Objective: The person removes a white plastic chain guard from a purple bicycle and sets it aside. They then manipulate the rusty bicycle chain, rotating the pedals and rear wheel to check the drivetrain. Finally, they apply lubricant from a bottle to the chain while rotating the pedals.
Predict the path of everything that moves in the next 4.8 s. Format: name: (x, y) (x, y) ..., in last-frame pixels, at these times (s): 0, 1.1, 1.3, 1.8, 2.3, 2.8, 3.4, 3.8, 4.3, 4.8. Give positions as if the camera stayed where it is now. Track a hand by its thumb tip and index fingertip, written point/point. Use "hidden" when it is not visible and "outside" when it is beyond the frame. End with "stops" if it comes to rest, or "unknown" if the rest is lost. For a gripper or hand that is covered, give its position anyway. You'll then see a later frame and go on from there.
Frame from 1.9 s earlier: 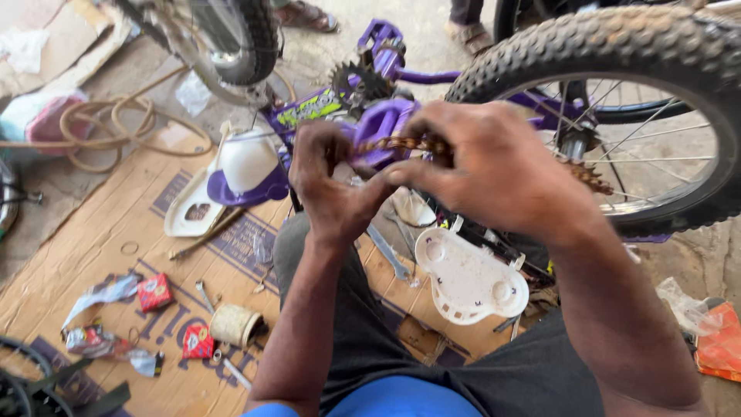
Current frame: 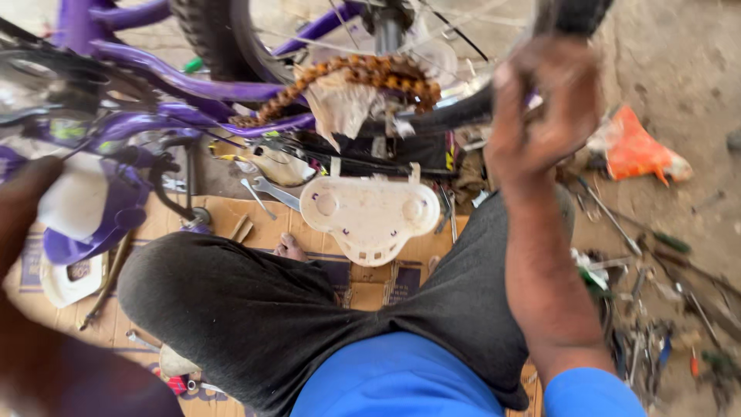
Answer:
purple bicycle: (150, 75) (125, 56) (140, 46) (214, 123) (266, 115) (255, 117) (244, 124) (204, 123) (133, 64) (133, 142)
large open-ended wrench: hidden (312, 296) (312, 296) (312, 296) (312, 296) (312, 296) (312, 296) (312, 296) (312, 296) (284, 297)
left hand: (98, 129)/(62, 112) (206, 161)/(166, 148) (203, 165)/(170, 150) (203, 191)/(210, 190) (236, 177)/(239, 180) (223, 179)/(227, 176) (231, 196)/(242, 188) (191, 207)/(213, 191) (196, 153)/(189, 154) (183, 149)/(176, 154)
right hand: (503, 64)/(515, 56) (432, 128)/(445, 127) (430, 134)/(447, 126) (606, 384)/(611, 386) outside outside outside outside (404, 323)/(416, 322) (286, 289)/(284, 286)

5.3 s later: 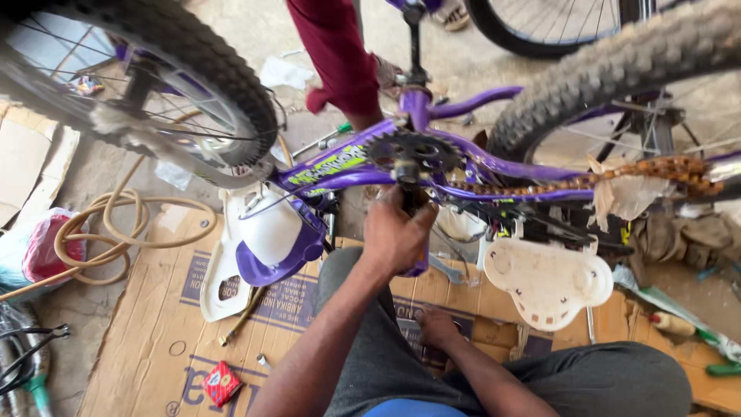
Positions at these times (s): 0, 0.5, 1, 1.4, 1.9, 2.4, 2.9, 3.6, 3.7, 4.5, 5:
purple bicycle: (423, 151) (426, 175) (434, 174) (434, 174) (434, 174) (434, 174) (434, 174) (437, 174) stops
large open-ended wrench: (409, 329) (464, 323) (460, 327) (463, 316) (458, 318) (415, 317) (302, 175) (273, 96) (275, 95) (286, 74) (230, 93)
left hand: (430, 207)/(421, 202) (415, 214)/(410, 212) (391, 217)/(406, 221) (399, 216)/(412, 209) (422, 204)/(425, 201) (411, 308)/(414, 308) (292, 194)/(292, 201) (338, 134)/(332, 150) (339, 132)/(333, 151) (343, 109)/(322, 134) (325, 141)/(283, 151)
right hand: (420, 333)/(416, 320) (500, 367)/(500, 354) (462, 356)/(461, 344) (461, 349)/(463, 340) (460, 350)/(459, 346) (421, 342)/(416, 328) (441, 295)/(469, 247) (400, 300)/(432, 244) (400, 300)/(432, 244) (418, 304)/(427, 281) (432, 297)/(433, 290)

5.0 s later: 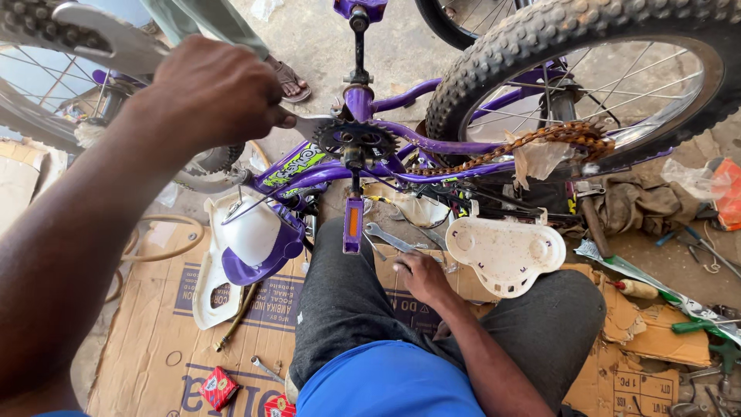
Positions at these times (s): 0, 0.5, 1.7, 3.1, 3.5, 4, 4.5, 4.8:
large open-ended wrench: (197, 79) (221, 108) (235, 99) (242, 138) (250, 146) (146, 128) (292, 328) (284, 323)
left hand: (276, 113)/(239, 121) (295, 110)/(267, 134) (307, 104)/(285, 117) (293, 146)/(265, 145) (279, 152)/(262, 152) (152, 160)/(145, 162) (293, 332)/(286, 335) (284, 249)/(279, 247)
right hand: (395, 266)/(396, 261) (385, 271)/(386, 268) (362, 216)/(374, 188) (398, 214)/(392, 202) (382, 216)/(383, 201) (354, 215)/(354, 207) (375, 218)/(369, 211) (400, 192)/(389, 185)

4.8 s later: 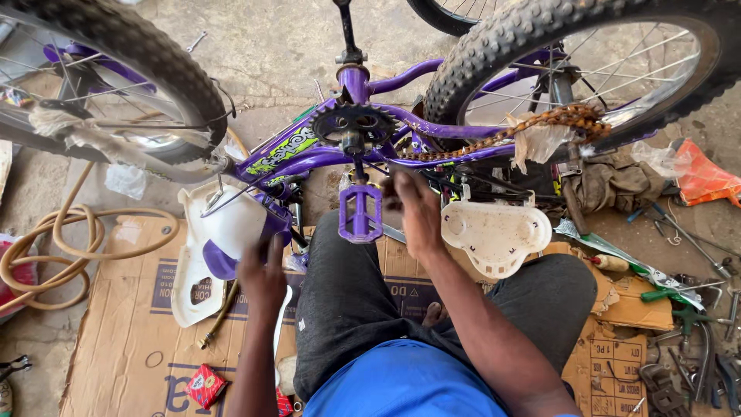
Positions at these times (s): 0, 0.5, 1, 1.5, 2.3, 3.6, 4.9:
purple bicycle: (365, 130) (380, 129) (374, 124) (374, 123) (374, 128) (375, 125) (370, 121)
rusty bicycle chain: (512, 131) (512, 131) (512, 131) (512, 131) (512, 131) (512, 131) (526, 115)
left hand: (277, 243)/(272, 242) (350, 74)/(359, 79) (325, 78)/(348, 81) (322, 88)/(348, 90) (328, 127)/(318, 114) (329, 164)/(349, 163) (414, 197)/(373, 157)
right hand: (399, 181)/(385, 174) (381, 152)/(375, 157) (380, 149)/(381, 137) (382, 138)/(371, 143) (398, 171)/(377, 179) (387, 277)/(393, 274) (480, 140)/(462, 135)

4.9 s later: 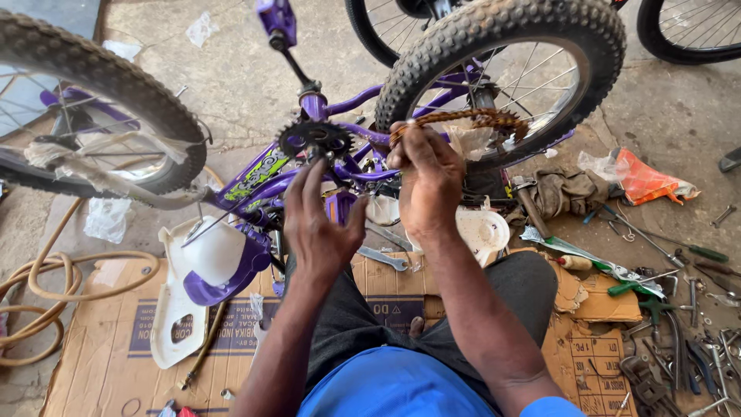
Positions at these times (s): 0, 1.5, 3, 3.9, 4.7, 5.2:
purple bicycle: (330, 145) (330, 145) (330, 145) (330, 145) (330, 145) (323, 132)
rusty bicycle chain: (446, 117) (494, 120) (485, 110) (471, 113) (483, 132) (482, 123)
left hand: (364, 197)/(322, 163) (469, 121)/(461, 117) (475, 84)/(477, 88) (454, 98)/(444, 98) (472, 133)/(460, 127) (466, 126)/(455, 120)
right hand: (407, 139)/(393, 137) (521, 141)/(523, 137) (470, 159)/(478, 158) (492, 153)/(493, 151) (512, 159)/(512, 161) (433, 165)/(434, 150)

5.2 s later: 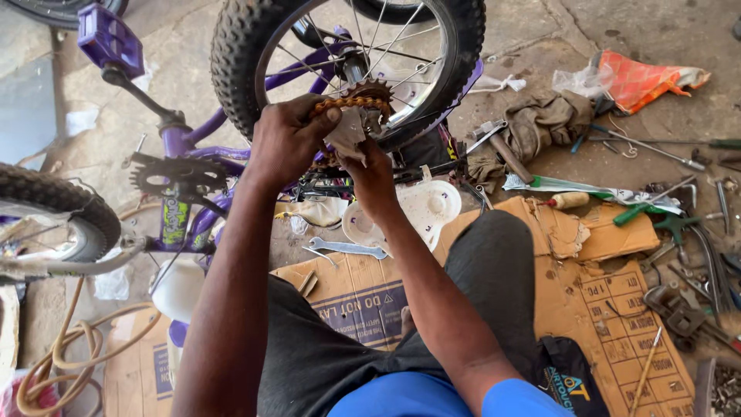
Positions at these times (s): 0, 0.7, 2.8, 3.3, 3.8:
purple bicycle: (203, 168) (193, 175) (184, 156) stops
rusty bicycle chain: (345, 104) (308, 104) hidden (337, 92) (334, 97)
thin yellow-handled brush: (646, 368) (646, 368) hidden (435, 177) (399, 141)
left hand: (333, 113)/(329, 109) (269, 92)/(287, 101) unknown
right hand: (344, 158)/(342, 141) (353, 151)/(364, 158) (643, 399)/(660, 402) (461, 206)/(463, 189) (415, 159)/(412, 146)

